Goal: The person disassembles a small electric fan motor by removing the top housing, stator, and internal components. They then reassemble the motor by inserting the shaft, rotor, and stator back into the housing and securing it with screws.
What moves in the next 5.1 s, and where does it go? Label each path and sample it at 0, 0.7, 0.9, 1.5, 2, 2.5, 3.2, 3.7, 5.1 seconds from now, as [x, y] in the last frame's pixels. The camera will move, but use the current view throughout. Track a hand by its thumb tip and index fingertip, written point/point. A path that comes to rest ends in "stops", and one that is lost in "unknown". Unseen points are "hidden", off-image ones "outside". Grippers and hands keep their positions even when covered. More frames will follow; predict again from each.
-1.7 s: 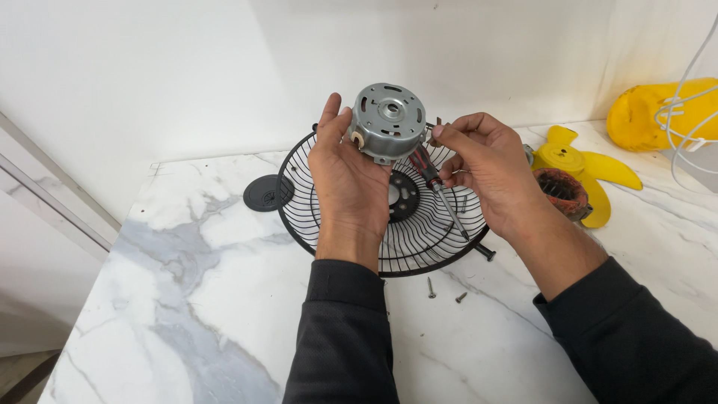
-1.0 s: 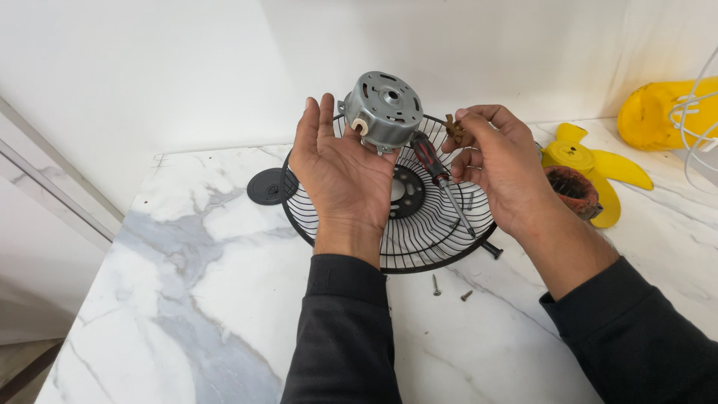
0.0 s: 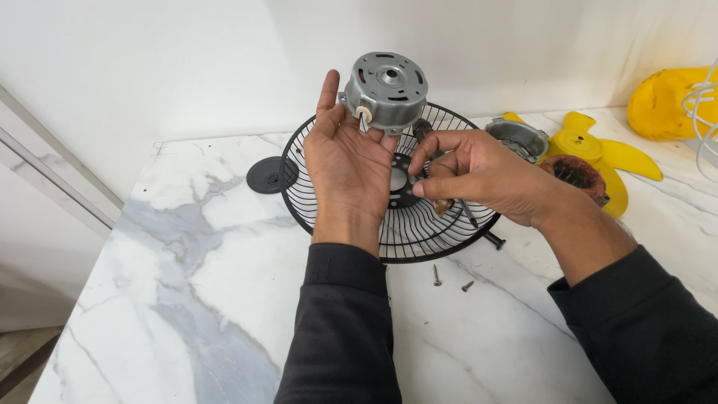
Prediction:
silver motor housing with cable grommet: [387, 92] [446, 115] [445, 117] [457, 110] [474, 103] [472, 104] [392, 174] [395, 177] [399, 177]
brass star-shaped clip: [443, 205] [429, 229] stops
rotor with steel shaft: hidden [366, 175] [366, 175] [366, 175] [366, 175] [375, 162] [332, 119] [352, 115] [355, 136]
left hand: [335, 111]/[338, 71] [438, 115]/[425, 69] [452, 136]/[422, 82] [451, 124]/[419, 84] [315, 90]/[324, 88] [389, 168]/[366, 164] [337, 119]/[301, 98] [358, 119]/[313, 80] [362, 159]/[356, 142]
right hand: [419, 192]/[416, 180] [465, 82]/[424, 104] [468, 83]/[424, 112] [499, 67]/[434, 95] [500, 72]/[467, 94] [480, 100]/[466, 103] [415, 165]/[411, 143] [426, 172]/[418, 148] [431, 177]/[409, 180]

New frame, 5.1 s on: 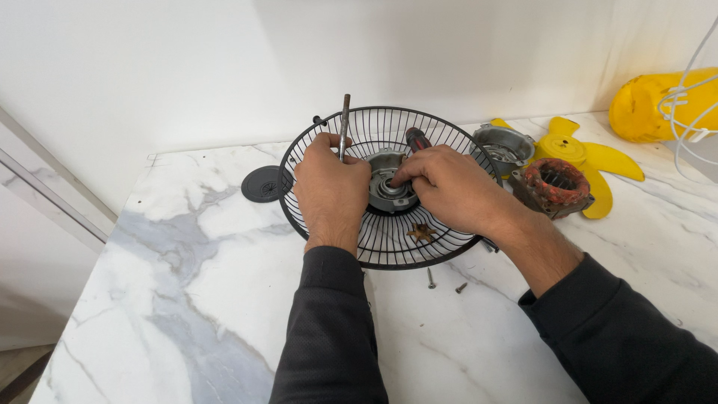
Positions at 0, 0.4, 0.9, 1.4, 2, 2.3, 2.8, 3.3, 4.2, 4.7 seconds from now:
rotor with steel shaft: [342, 144] [328, 140] [334, 142] [340, 138] [336, 132] [330, 129] [331, 129] [332, 132] [333, 136] [328, 133]
copper-wound stator: [554, 186] [554, 186] [554, 186] [554, 186] [573, 183] [565, 188] [561, 185] [570, 179] [409, 150] [405, 156]
left hand: [351, 165]/[345, 149] [342, 143]/[327, 140] [342, 149]/[332, 147] [344, 147]/[344, 151] [341, 139]/[337, 146] [336, 136]/[331, 142] [338, 133]/[334, 141] [343, 135]/[339, 145] [341, 138]/[340, 142] [335, 133]/[335, 138]
right hand: [418, 181]/[398, 185] [420, 180]/[400, 186] [420, 166]/[400, 169] [497, 148]/[504, 126] [530, 210]/[527, 162] [533, 203]/[527, 166] [512, 209]/[518, 155] [526, 209]/[526, 151] [379, 195]/[392, 105] [375, 200]/[390, 120]

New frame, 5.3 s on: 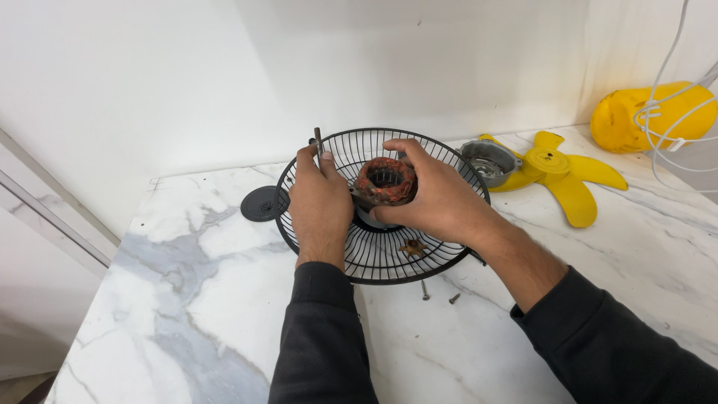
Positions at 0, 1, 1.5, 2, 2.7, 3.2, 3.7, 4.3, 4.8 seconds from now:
silver motor housing with cable grommet: [368, 212] [376, 212] [378, 214] [380, 218] [380, 214] [373, 212] [400, 171] [417, 173] [425, 165]
rotor with steel shaft: [320, 151] [336, 161] [337, 166] [336, 167] hidden hidden [313, 147] [334, 170] [423, 215]
copper-wound stator: [385, 184] [382, 184] [382, 186] [381, 188] [382, 189] [378, 188] [419, 145] [438, 151] [448, 144]
left hand: [324, 156]/[318, 155] [341, 203]/[345, 187] [356, 217]/[345, 196] [366, 228]/[344, 195] [387, 247]/[346, 167] [337, 216]/[327, 176] [307, 164]/[304, 154] [323, 188]/[326, 180] [419, 253]/[392, 228]
right hand: [376, 222]/[391, 149] [402, 214]/[384, 155] [398, 205]/[390, 165] [394, 210]/[393, 167] [400, 190]/[402, 146] [375, 236]/[374, 156] [401, 190]/[414, 122] [422, 192]/[432, 132] [431, 183]/[440, 126]

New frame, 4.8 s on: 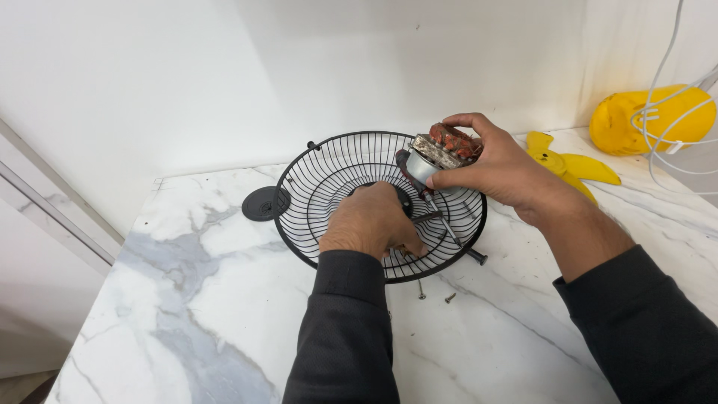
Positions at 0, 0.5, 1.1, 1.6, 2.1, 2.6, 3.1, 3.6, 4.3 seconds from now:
silver motor housing with cable grommet: [426, 168] [451, 158] [427, 159] [400, 163] [400, 173] stops
rotor with steel shaft: [424, 218] [401, 220] [388, 194] [348, 188] [337, 179] [328, 186] [348, 193] [333, 188] [281, 232]
copper-wound stator: [449, 147] [469, 138] [446, 133] [426, 145] [428, 157] [431, 156] [428, 156] [430, 156] [434, 159]
red and black screwdriver: [424, 193] [424, 193] [424, 193] [424, 193] [424, 193] [309, 173] [322, 173] [319, 176] [305, 191]
black wire fan grille: [380, 206] [375, 207] [326, 208] [273, 217] [270, 219] stops
left hand: [420, 255]/[393, 230] [404, 236]/[382, 229] [393, 206]/[378, 216] [346, 203]/[332, 199] [344, 192]/[336, 205] [340, 200]/[332, 207] [337, 209]/[323, 202] [345, 214]/[336, 210] [313, 219]/[307, 217]
right hand: [432, 185]/[440, 129] [449, 165]/[458, 127] [435, 153]/[428, 128] [416, 152]/[400, 134] [416, 166]/[406, 146] [415, 169]/[407, 147] [412, 170]/[404, 150] [417, 168]/[404, 151] [418, 172]/[409, 149]

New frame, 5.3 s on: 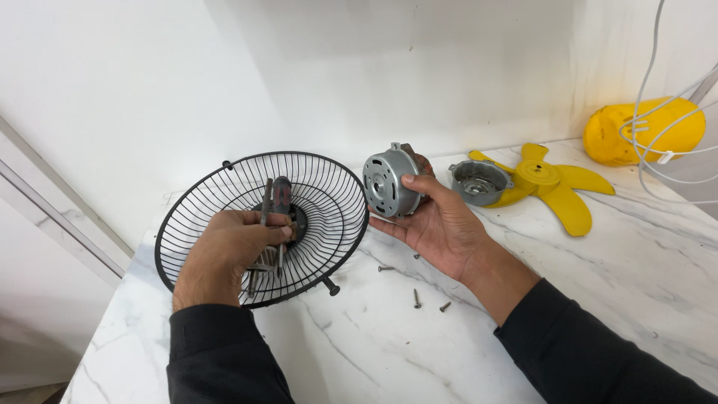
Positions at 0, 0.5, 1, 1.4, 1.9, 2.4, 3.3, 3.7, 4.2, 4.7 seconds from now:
silver motor housing with cable grommet: [393, 183] [393, 184] [398, 183] [431, 169] [410, 202] [384, 233] [398, 238] stops
brass star-shaped clip: [291, 230] [270, 222] [380, 181] [422, 166] [398, 140] [392, 147] [386, 148] [407, 142] [413, 148] [429, 173]
rotor with steel shaft: [261, 249] [238, 245] [347, 212] [398, 201] [381, 184] [372, 177] [364, 175] [381, 184] [384, 190] [374, 237]
copper-wound stator: [420, 164] [418, 165] [419, 169] [446, 160] [417, 178] [390, 210] stops
red and black screwdriver: [282, 202] [256, 195] [365, 147] [392, 135] [359, 109] [355, 116] [345, 116] [362, 100] [366, 109] [339, 96]
left hand: [289, 234]/[285, 231] [264, 221]/[264, 223] [372, 180]/[374, 172] [419, 168]/[418, 162] [394, 146]/[393, 137] [390, 153]/[389, 143] [383, 152]/[383, 142] [402, 146]/[401, 139] [411, 155]/[410, 148] [372, 138]/[393, 124]
right hand: [403, 179]/[398, 158] [402, 181]/[400, 158] [414, 179]/[409, 160] [437, 165]/[441, 148] [402, 201]/[422, 163] [391, 252]/[397, 180] [408, 189]/[404, 151] [418, 141]/[408, 135] [418, 147]/[409, 144] [427, 171]/[426, 169]

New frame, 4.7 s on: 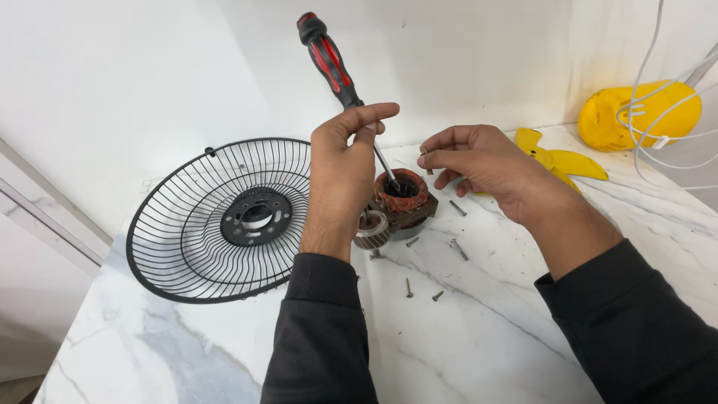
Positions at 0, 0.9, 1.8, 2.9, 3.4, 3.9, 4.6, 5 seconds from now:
brass star-shaped clip: [426, 162] [433, 190] hidden hidden hidden hidden hidden hidden
rotor with steel shaft: [371, 228] [364, 232] [391, 211] [409, 178] [409, 183] [406, 182] [413, 178] [413, 179]
red and black screwdriver: [337, 76] [336, 79] [311, 43] [351, 136] [369, 153] stops
left hand: [370, 123]/[392, 110] [352, 125]/[375, 102] [339, 82]/[351, 46] [352, 181]/[365, 159] [417, 232]/[376, 189] [420, 240]/[385, 203] [433, 231]/[385, 201] [439, 229]/[384, 198]
right hand: [425, 160]/[423, 158] [435, 190]/[434, 181] [382, 242]/[366, 221] [385, 187]/[387, 170] [399, 172]/[395, 160] [399, 177]/[401, 166] [401, 175]/[405, 165] [402, 174]/[407, 164]

